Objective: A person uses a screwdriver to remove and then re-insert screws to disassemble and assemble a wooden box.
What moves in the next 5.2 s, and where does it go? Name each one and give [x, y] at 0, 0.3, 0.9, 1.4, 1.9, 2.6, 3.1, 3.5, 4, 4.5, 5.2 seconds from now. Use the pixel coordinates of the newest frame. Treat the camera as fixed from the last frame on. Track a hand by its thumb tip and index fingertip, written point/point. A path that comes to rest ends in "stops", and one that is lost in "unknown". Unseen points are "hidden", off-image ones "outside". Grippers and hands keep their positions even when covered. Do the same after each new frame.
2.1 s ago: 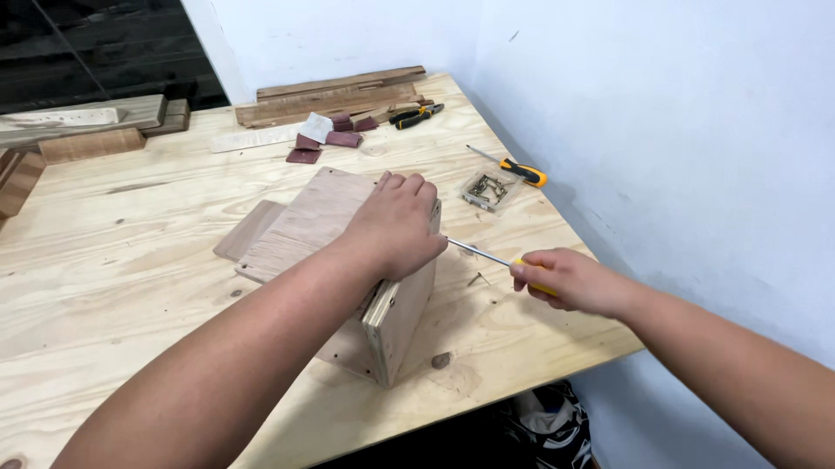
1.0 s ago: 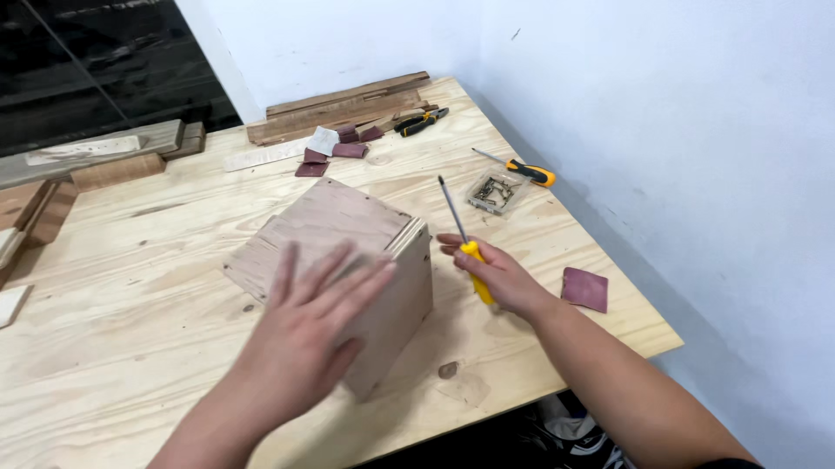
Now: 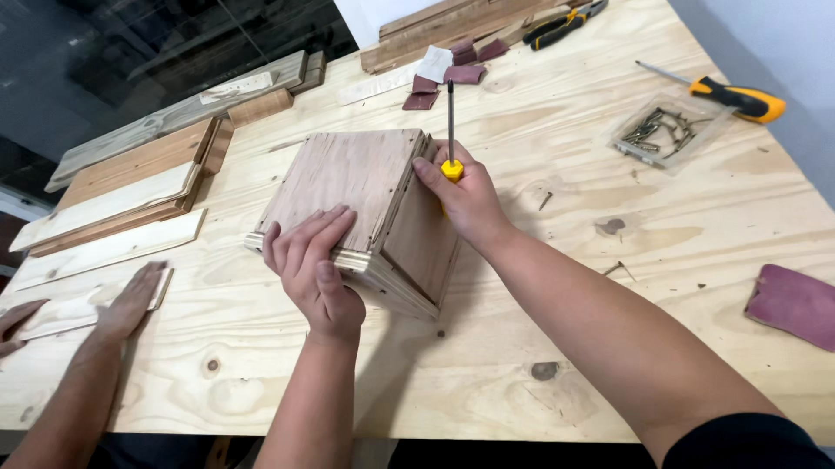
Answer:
yellow screwdriver: [451, 164] [457, 165] [456, 176] [461, 166] [475, 162] [469, 159] [456, 160] [463, 162] [465, 158] [490, 146] [494, 176]
left hand: [322, 271]/[357, 215] [334, 279]/[365, 214] [340, 272]/[373, 222] [345, 266]/[377, 215] [342, 262]/[377, 222] [347, 260]/[378, 222] [360, 251]/[380, 216] [364, 247]/[380, 216] [364, 250]/[380, 216] [361, 268]/[380, 214] [357, 272]/[379, 217]
right hand: [417, 162]/[436, 178] [422, 165]/[441, 185] [426, 170]/[447, 189] [433, 165]/[450, 182] [440, 158]/[465, 177] [443, 145]/[468, 173] [430, 143]/[439, 173] [435, 145]/[449, 174] [438, 145]/[451, 174] [464, 138]/[473, 170] [479, 179]/[489, 164]

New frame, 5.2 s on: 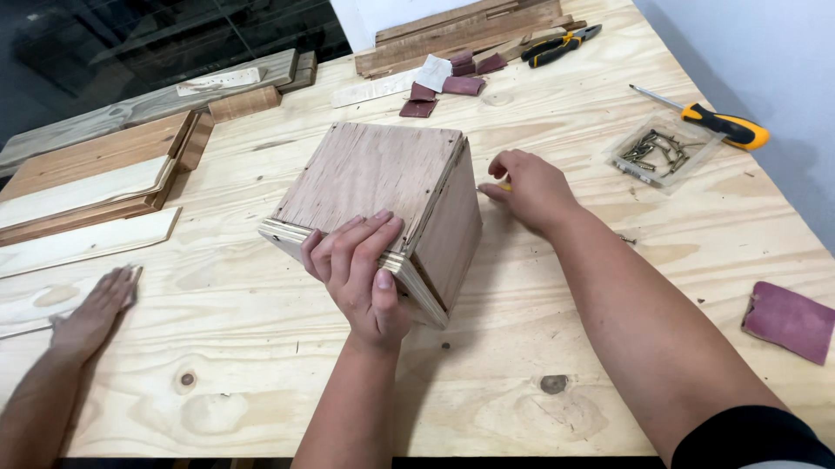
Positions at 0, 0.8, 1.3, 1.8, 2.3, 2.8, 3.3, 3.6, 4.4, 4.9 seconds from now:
yellow screwdriver: [504, 186] [535, 199] [535, 199] [509, 198] [624, 221] [625, 345] [616, 347] [616, 348] [604, 362] [605, 358]
plywood box: [378, 216] [380, 214] [381, 213] [385, 223] [397, 255] [399, 282] [397, 279] [398, 279] [388, 280] [387, 279]
left hand: [380, 277]/[401, 220] [418, 289]/[400, 232] [412, 296]/[401, 234] [389, 283]/[340, 209] [436, 293]/[373, 253] [418, 325]/[399, 287] [420, 323]/[399, 288] [419, 323]/[400, 288] [395, 320]/[396, 288] [394, 321]/[396, 286]
right hand: [486, 188]/[494, 175] [461, 149]/[446, 138] [464, 147]/[451, 135] [521, 208]/[534, 184] [666, 236]/[674, 261] [670, 389]/[644, 366] [659, 391]/[631, 372] [660, 394]/[632, 376] [620, 407]/[640, 376] [617, 408]/[628, 360]

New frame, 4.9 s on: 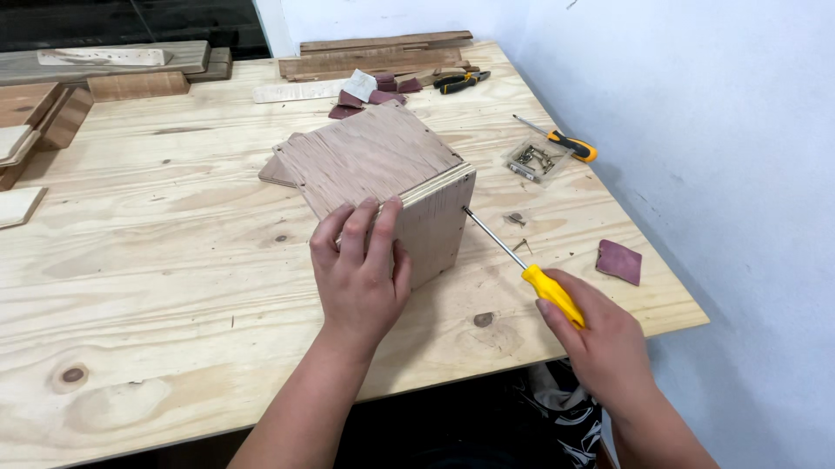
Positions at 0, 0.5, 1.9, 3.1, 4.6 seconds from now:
yellow screwdriver: [532, 275] [530, 274] [532, 258] [533, 245] [535, 256]
plywood box: [385, 198] [384, 198] [383, 219] stops
left hand: [386, 238]/[395, 202] [380, 239]/[397, 202] [440, 110]/[381, 97] [437, 116]/[379, 96] [430, 114]/[385, 97]
right hand: [545, 304]/[546, 276] [558, 287]/[527, 279] [547, 261]/[519, 271] [528, 247]/[529, 274] [537, 260]/[541, 279]

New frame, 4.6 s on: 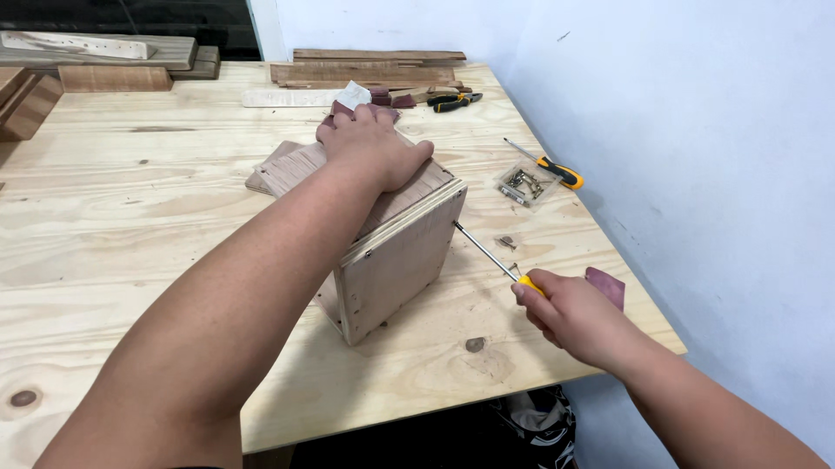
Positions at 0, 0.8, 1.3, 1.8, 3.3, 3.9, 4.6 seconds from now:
plywood box: [376, 242] [375, 236] [368, 230] [368, 230] [361, 215] [359, 217] [353, 211]
left hand: [429, 137]/[382, 116] [428, 135]/[382, 114] [469, 168]/[453, 123] [504, 256]/[513, 264] [420, 242]/[401, 197] [419, 240]/[401, 195] [408, 235]/[400, 196]
right hand: [525, 286]/[527, 304] [513, 289]/[517, 280] [509, 306]/[515, 268] [591, 262]/[535, 274] [526, 300]/[531, 277] [523, 289]/[520, 315] [519, 280]/[510, 306]

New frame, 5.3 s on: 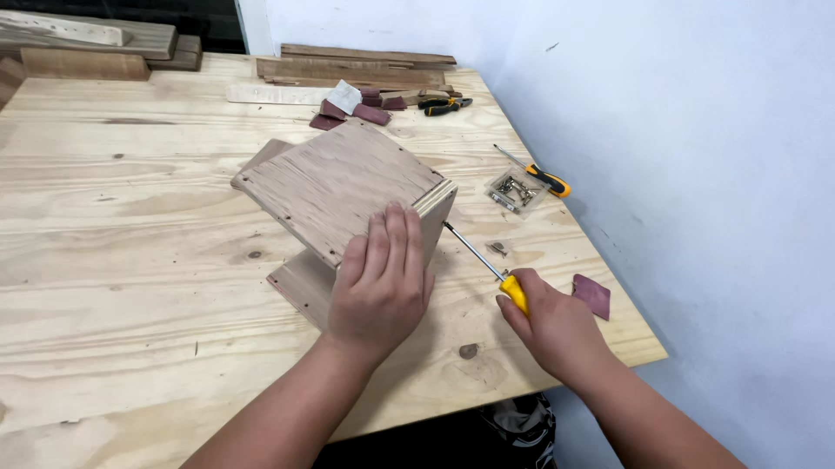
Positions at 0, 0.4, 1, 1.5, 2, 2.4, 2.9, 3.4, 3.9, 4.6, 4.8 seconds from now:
yellow screwdriver: [509, 284] [512, 281] [519, 299] [536, 312] [513, 295] [509, 292] [513, 283] [515, 279] [516, 278] [503, 268] [509, 279]
left hand: [419, 259]/[411, 215] [480, 316]/[481, 302] [510, 322]/[498, 305] [468, 186]/[421, 187] [472, 201]/[442, 191] [464, 198]/[438, 189] [461, 191]/[438, 185] [461, 191]/[438, 196] stops
right hand: [504, 305]/[517, 285] [522, 280]/[495, 288] [530, 321]/[525, 310] [548, 322]/[528, 323] [523, 302]/[513, 308] [520, 296]/[507, 303] [524, 282]/[505, 301] [515, 292]/[516, 283] [521, 296]/[515, 275] [529, 286]/[533, 274] [505, 295]/[515, 282]

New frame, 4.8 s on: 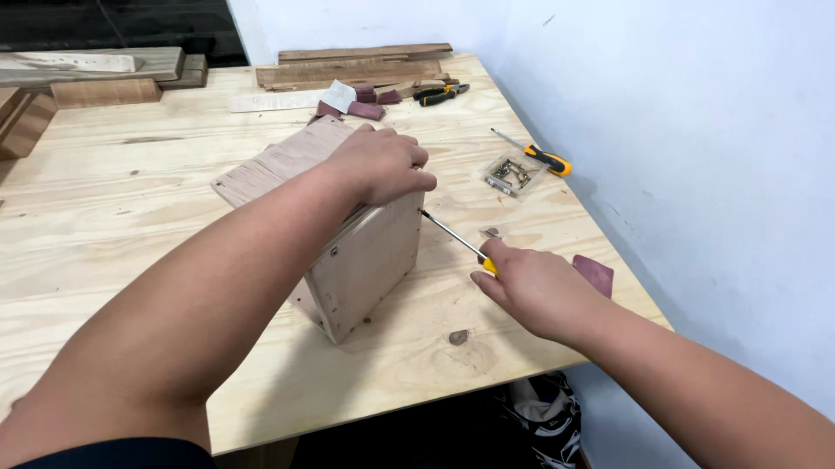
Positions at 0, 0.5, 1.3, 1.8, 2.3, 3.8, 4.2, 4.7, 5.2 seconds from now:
yellow screwdriver: [488, 263] [466, 239] [494, 258] [496, 264] [496, 257] [490, 256] stops
left hand: [432, 178]/[411, 181] [431, 180]/[416, 186] [442, 226]/[444, 222] [460, 169]/[416, 179] [432, 166]/[415, 177] [424, 166]/[412, 177] [425, 163]/[414, 179] [430, 165]/[411, 173] [432, 166]/[413, 174]
right hand: [483, 279]/[497, 266] [497, 265]/[491, 248] [529, 271]/[498, 294] [516, 296]/[523, 265] [520, 255]/[492, 275] [488, 274]/[486, 254] [481, 257]/[465, 269] [481, 276]/[485, 254] [495, 255]/[476, 271]

